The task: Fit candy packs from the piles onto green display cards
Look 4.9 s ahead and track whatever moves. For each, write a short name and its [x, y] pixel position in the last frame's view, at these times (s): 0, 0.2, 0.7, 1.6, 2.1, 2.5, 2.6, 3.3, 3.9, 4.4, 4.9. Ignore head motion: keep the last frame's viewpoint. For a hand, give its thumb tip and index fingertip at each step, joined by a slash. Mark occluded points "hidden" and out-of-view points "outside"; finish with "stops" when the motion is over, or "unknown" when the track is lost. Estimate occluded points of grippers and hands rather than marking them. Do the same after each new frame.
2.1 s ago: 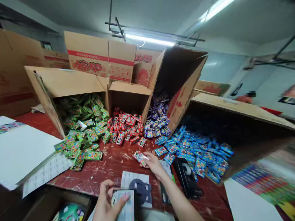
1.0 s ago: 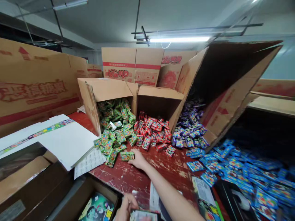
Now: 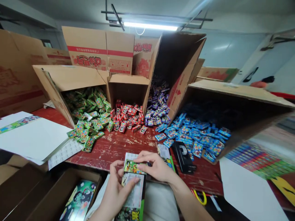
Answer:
green candy pack: [134, 167] [129, 171] hidden hidden hidden hidden hidden hidden hidden hidden hidden
green display card pouch: [132, 199] [128, 200] [126, 200] [127, 198] [130, 194] [127, 190] [127, 187] [129, 186] [128, 189] stops
white sticker sheet: [132, 159] [132, 159] [132, 159] [132, 159] [132, 159] [132, 159] [136, 163] stops
left hand: [135, 176]/[124, 161] [133, 176]/[128, 166] [126, 177]/[126, 176] [127, 171]/[127, 174] [127, 176]/[127, 176] [126, 171]/[125, 172] [128, 169]/[127, 171] [130, 169]/[128, 173] stops
right hand: [138, 167]/[133, 162] [137, 174]/[134, 169] [135, 176]/[133, 174] [135, 174]/[136, 174] [135, 177]/[134, 177] [141, 155]/[140, 153] [140, 158]/[140, 155] [138, 160]/[136, 143] [136, 161]/[136, 148] [135, 162]/[136, 149] [137, 160]/[135, 147]

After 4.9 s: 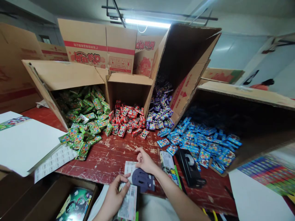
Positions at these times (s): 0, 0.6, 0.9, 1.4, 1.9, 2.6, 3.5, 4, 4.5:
green display card pouch: [128, 204] [130, 200] [130, 199] [129, 197] [130, 196] [132, 215] [142, 220] [152, 185] [126, 193]
left hand: [130, 182]/[128, 184] [131, 182]/[128, 185] [130, 182]/[129, 184] [132, 176]/[129, 173] [132, 175]/[130, 175] [139, 200]/[131, 186] [153, 219]/[135, 177] unknown
right hand: [137, 167]/[135, 152] [136, 169]/[134, 154] [141, 166]/[134, 152] [138, 164]/[136, 149] [144, 160]/[147, 148] [137, 191]/[139, 165] [143, 196]/[140, 173] [175, 172]/[171, 161] [162, 205]/[171, 176]

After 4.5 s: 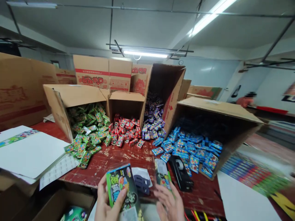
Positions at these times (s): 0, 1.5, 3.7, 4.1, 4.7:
green display card pouch: [123, 194] [137, 213] hidden hidden hidden
green display card pouch: [163, 174] [163, 174] [163, 174] [163, 174] [165, 183]
left hand: [122, 189]/[110, 173] [143, 204]/[136, 196] unknown
right hand: [153, 201]/[162, 178] [147, 193]/[149, 185] [254, 176]/[250, 173] [176, 176]/[173, 172] [160, 162]/[156, 161]

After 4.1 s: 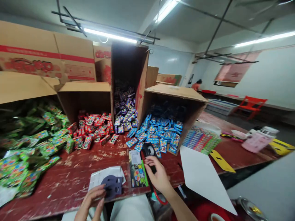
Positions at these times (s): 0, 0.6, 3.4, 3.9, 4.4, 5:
green display card pouch: [138, 169] [141, 169] [91, 205] [103, 198] [92, 202] [93, 214]
blue candy pack: [132, 142] [132, 142] [132, 142] [132, 142] [130, 146] [131, 157]
left hand: [103, 198]/[103, 190] [115, 190]/[117, 179] [93, 188]/[92, 178] unknown
right hand: [146, 163]/[144, 161] [135, 151]/[131, 151] outside/[117, 190] [113, 185]/[112, 178] [129, 151]/[132, 143] [131, 155]/[135, 146]

